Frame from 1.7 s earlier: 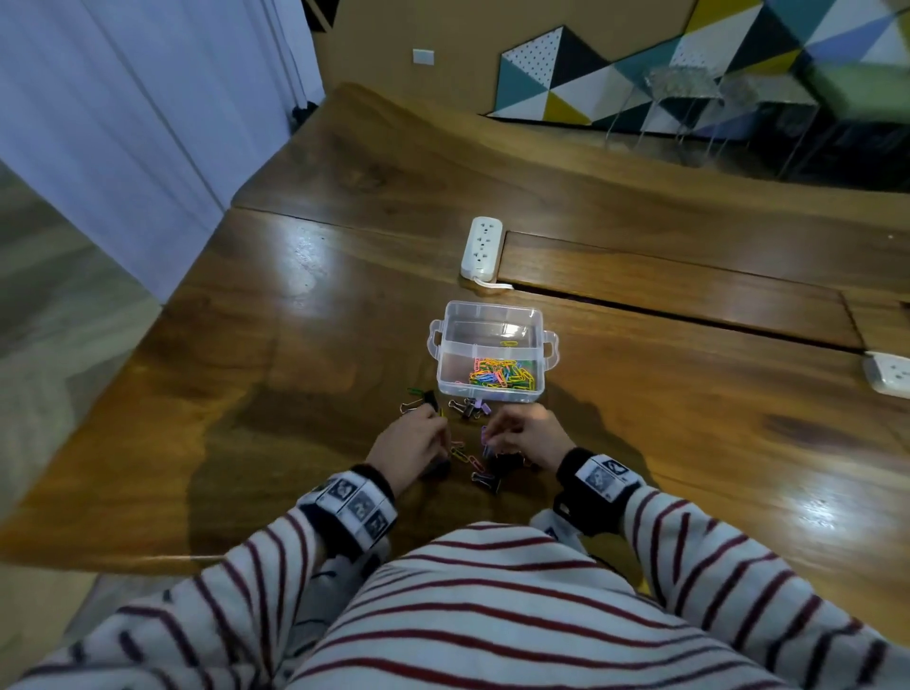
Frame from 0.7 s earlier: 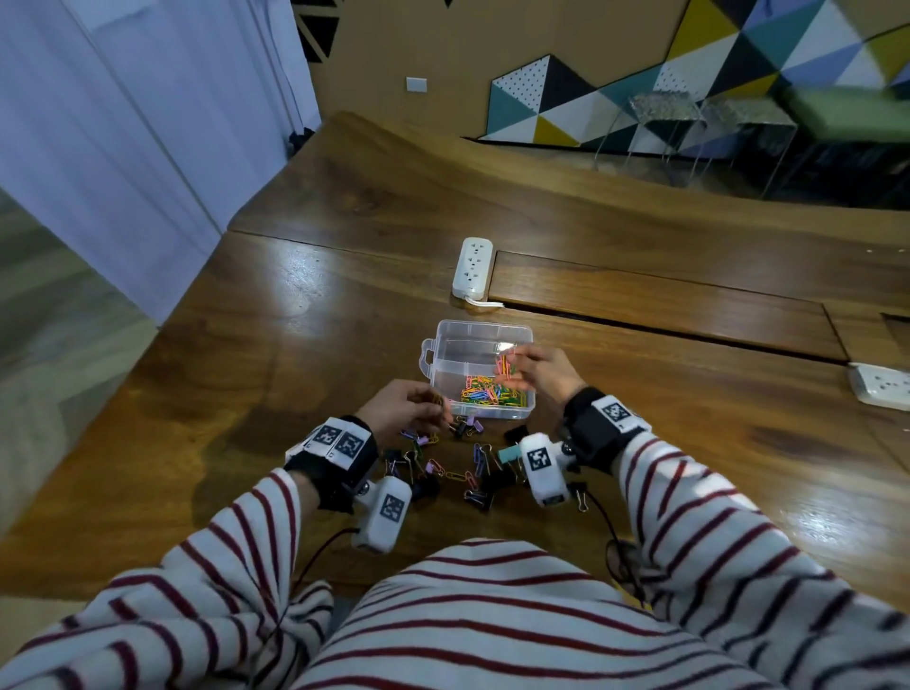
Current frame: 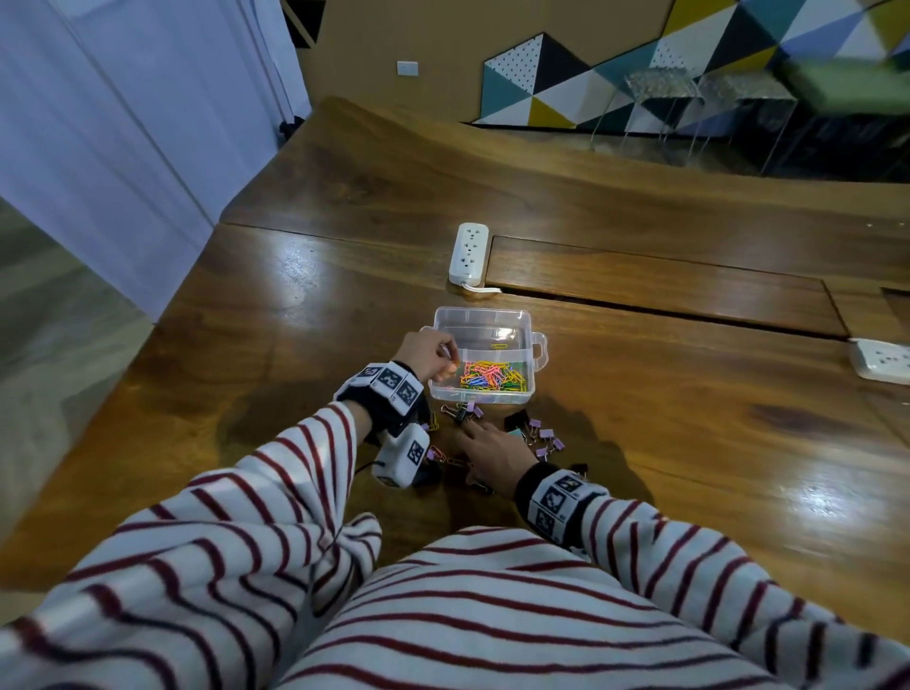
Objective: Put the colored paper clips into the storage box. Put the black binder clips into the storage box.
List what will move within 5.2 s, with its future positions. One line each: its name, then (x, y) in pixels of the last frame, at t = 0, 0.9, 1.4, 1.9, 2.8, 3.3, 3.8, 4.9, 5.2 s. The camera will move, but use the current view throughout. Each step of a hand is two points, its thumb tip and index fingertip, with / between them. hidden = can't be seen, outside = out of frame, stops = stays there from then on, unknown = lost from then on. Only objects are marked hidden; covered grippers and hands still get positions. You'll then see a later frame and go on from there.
left hand: (450, 365)/(454, 361) (449, 366)/(461, 359) (431, 436)/(445, 435) (460, 452)/(472, 440) (466, 366)/(478, 359) (348, 404)/(377, 384) (381, 451)/(390, 440) (402, 406)/(402, 404) (407, 417)/(418, 409)
right hand: (472, 475)/(455, 437) (493, 453)/(487, 445) (484, 429)/(477, 410) (490, 458)/(473, 448) (517, 368)/(522, 363) (518, 370)/(496, 364) (456, 421)/(435, 413) (437, 419)/(432, 411) (446, 416)/(439, 407)

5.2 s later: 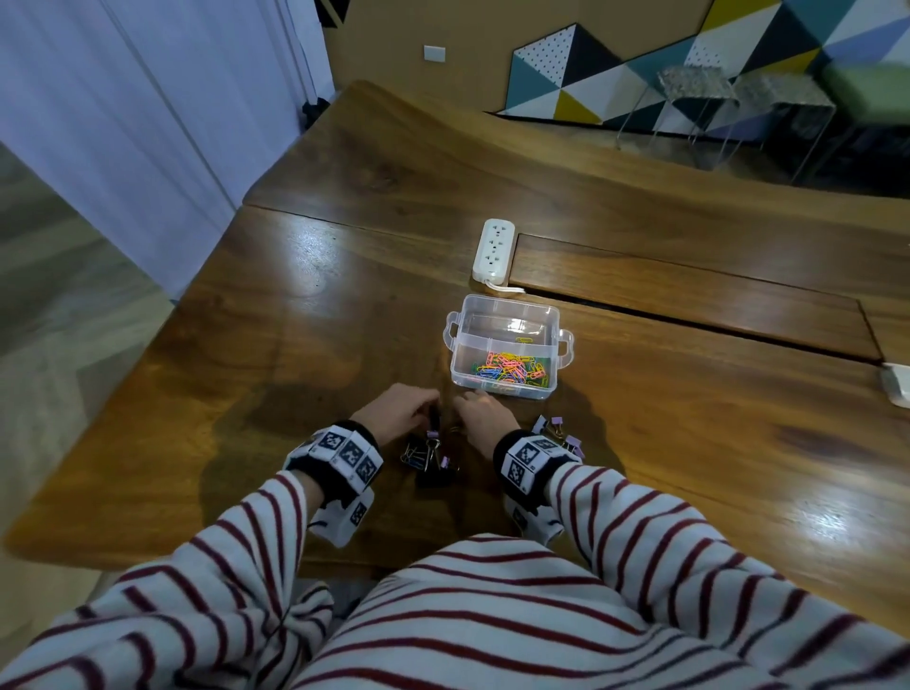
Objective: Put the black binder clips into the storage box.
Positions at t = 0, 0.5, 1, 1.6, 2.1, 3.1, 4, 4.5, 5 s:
left hand: (425, 415)/(436, 408) (416, 403)/(429, 393) (419, 427)/(426, 421) (418, 462)/(426, 450) (416, 460)/(424, 448) (394, 450)/(410, 441) (367, 426)/(383, 417) (479, 348)/(486, 342) (482, 335)/(494, 337)
right hand: (465, 417)/(458, 407) (497, 421)/(495, 410) (505, 407)/(503, 416) (524, 350)/(511, 349) (526, 351)/(509, 345) (461, 452)/(455, 426) (460, 448)/(433, 429) (476, 491)/(470, 477) (511, 456)/(507, 444)

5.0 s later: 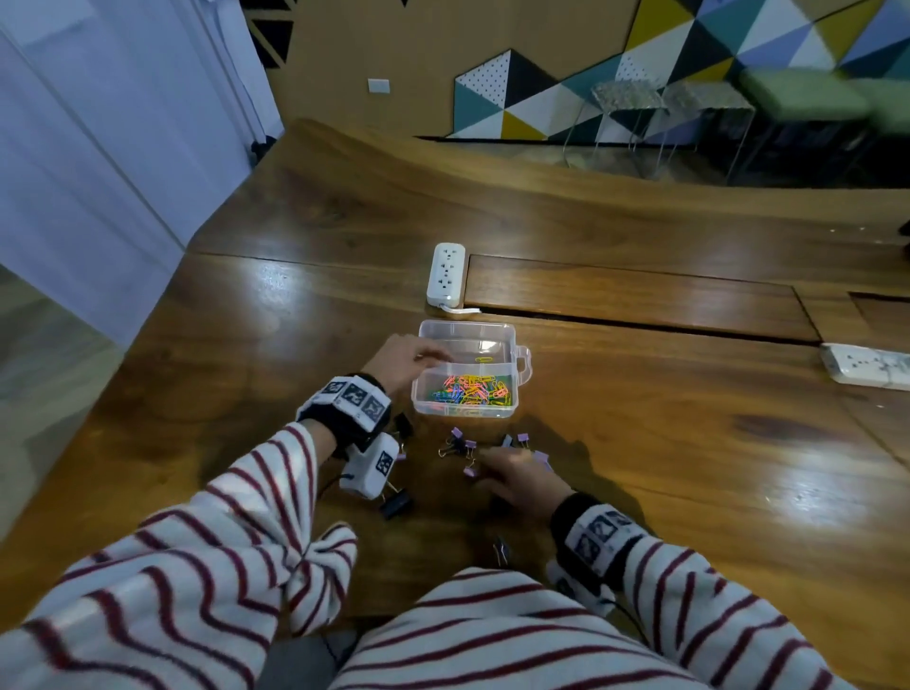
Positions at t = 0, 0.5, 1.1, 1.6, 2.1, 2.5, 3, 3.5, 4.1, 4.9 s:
blue paper clips: hidden hidden hidden hidden hidden hidden hidden (361, 495) (283, 525) (315, 486)
left hand: (437, 361)/(450, 361) (446, 440)/(463, 414) (420, 473)/(423, 449) (456, 437)/(455, 441) (450, 446)/(459, 437) (459, 446)/(461, 447) (366, 402)/(359, 410) (369, 460)/(388, 464) (281, 494)/(297, 484) (313, 465)/(325, 458)
right hand: (479, 481)/(474, 468) (505, 388)/(502, 385) (548, 416)/(535, 411) (537, 504)/(528, 471) (517, 518)/(503, 473) (503, 541)/(493, 516) (539, 477)/(532, 473) (398, 502)/(368, 483) (486, 493)/(474, 462) (460, 504)/(446, 475)

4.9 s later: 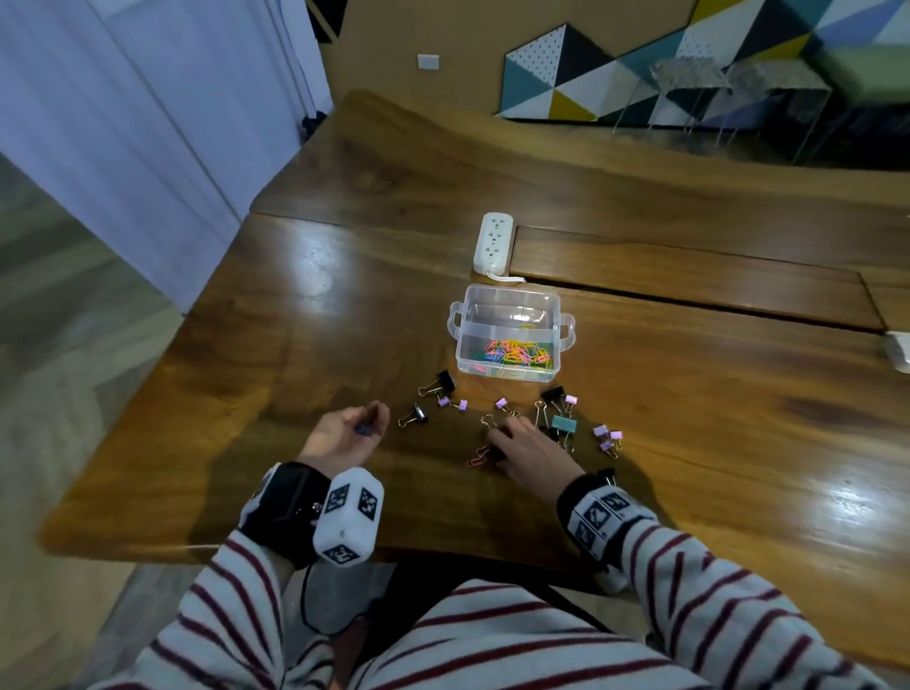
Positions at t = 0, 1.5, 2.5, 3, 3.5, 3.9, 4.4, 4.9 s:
black binder clip: hidden hidden (589, 402) (592, 399) (594, 305) (545, 298) (532, 323) (532, 323)
blue paper clips: (365, 427) hidden (492, 352) hidden hidden hidden hidden hidden
left hand: (364, 408)/(376, 401) (422, 423)/(433, 427) (492, 327)/(497, 332) (518, 307)/(516, 307) (527, 306)/(521, 316) (481, 316)/(482, 317) (469, 334)/(462, 327) (469, 341)/(464, 328)
right hand: (498, 456)/(486, 429) (526, 430)/(523, 416) (581, 402)/(582, 397) (580, 399)/(579, 394) (597, 295)/(589, 286) (555, 299)/(548, 284) (502, 355)/(494, 338) (512, 353)/(499, 345)

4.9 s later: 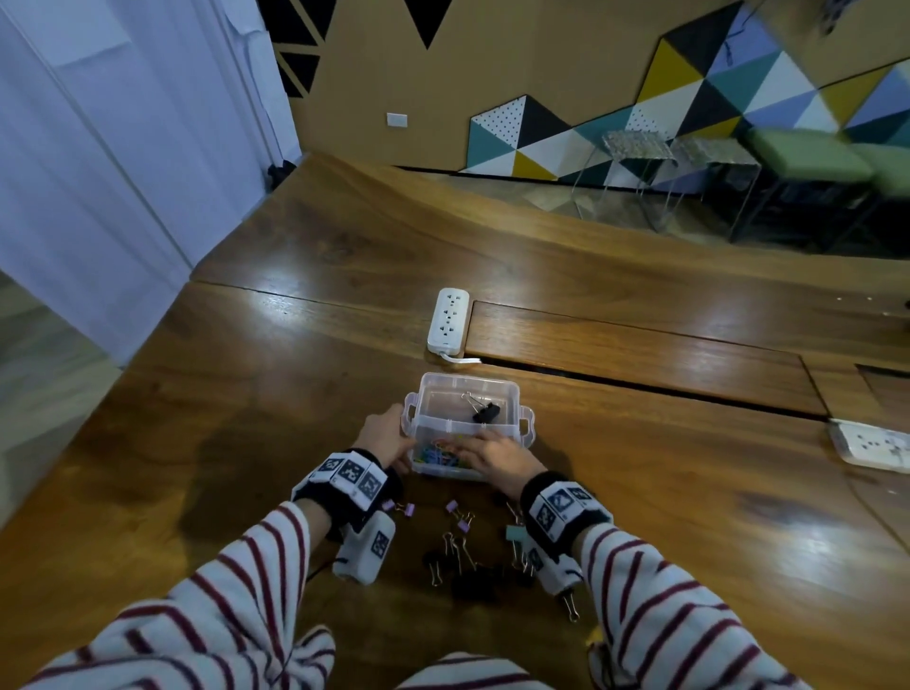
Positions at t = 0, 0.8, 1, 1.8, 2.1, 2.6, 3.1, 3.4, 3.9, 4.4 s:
teal binder clip: (515, 534) (515, 534) (508, 532) (470, 401) (448, 394) stops
black binder clip: (391, 484) (391, 484) (391, 484) (391, 484) (391, 484) (391, 484) (392, 482) (386, 474) (431, 456) (445, 389)
black binder clip: (475, 585) hidden hidden (352, 448) (409, 369) (462, 416) (462, 416) (462, 416) (462, 416) hidden
black binder clip: (506, 498) (506, 498) (506, 498) (506, 498) (506, 498) (498, 442) (492, 394) (480, 393) stops
small purple binder clip: (558, 538) (558, 538) (558, 538) (558, 538) (558, 538) (558, 538) (558, 538) (558, 538) (558, 548) (582, 543)
left hand: (418, 438)/(413, 421) (484, 607)/(493, 555) (478, 591)/(486, 552) (354, 447)/(369, 431) (410, 382)/(421, 355) (383, 405)/(375, 373) (388, 489)/(401, 460) (385, 485)/(395, 464) (428, 464)/(442, 443) (443, 401)/(442, 381)
right hand: (463, 453)/(450, 440) (536, 530)/(532, 512) (504, 534)/(506, 504) (490, 398)/(480, 390) (501, 471)/(490, 462) (502, 532)/(492, 510) (507, 396)/(503, 389) (559, 469)/(545, 456) (552, 552)/(544, 508) (567, 546)/(560, 541)

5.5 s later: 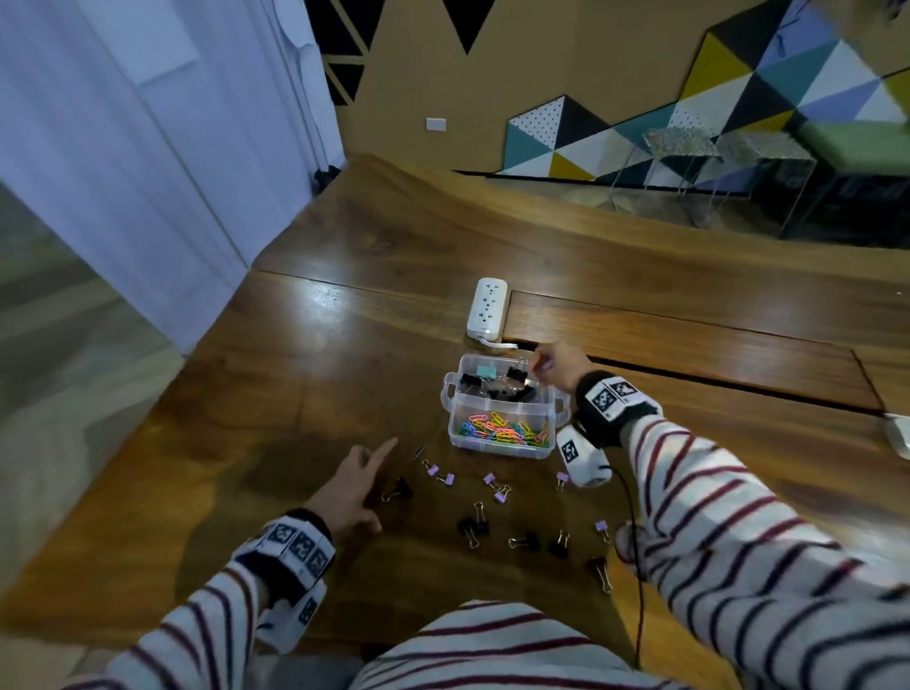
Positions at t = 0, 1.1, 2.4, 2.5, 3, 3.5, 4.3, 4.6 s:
small black binder clip: (401, 489) (401, 489) (401, 489) (401, 489) (417, 485) (432, 481) (445, 418) (485, 364)
small black binder clip: (597, 568) (597, 568) (608, 492) (593, 464) (520, 380) hidden hidden hidden
small black binder clip: (530, 542) (530, 542) (530, 542) (530, 542) (530, 542) (530, 542) (526, 549) (560, 522)
small black binder clip: (559, 549) (559, 549) (559, 549) (559, 549) (559, 549) (559, 549) (568, 528) (571, 520)
small purple binder clip: (601, 526) hidden (602, 483) (586, 453) hidden hidden hidden hidden
left hand: (381, 528)/(394, 436) (422, 462)/(407, 430) (473, 417)/(480, 413) (426, 427)/(438, 414) (420, 509)/(440, 440) (429, 490)/(437, 471) (458, 435)/(456, 418) (496, 386)/(494, 365)
right hand: (538, 371)/(530, 367) (591, 525)/(596, 489) (612, 497)/(597, 482) (596, 463)/(582, 448) (523, 367)/(516, 366) (527, 481)/(505, 469) (525, 543)/(509, 526) (545, 538)/(544, 531)

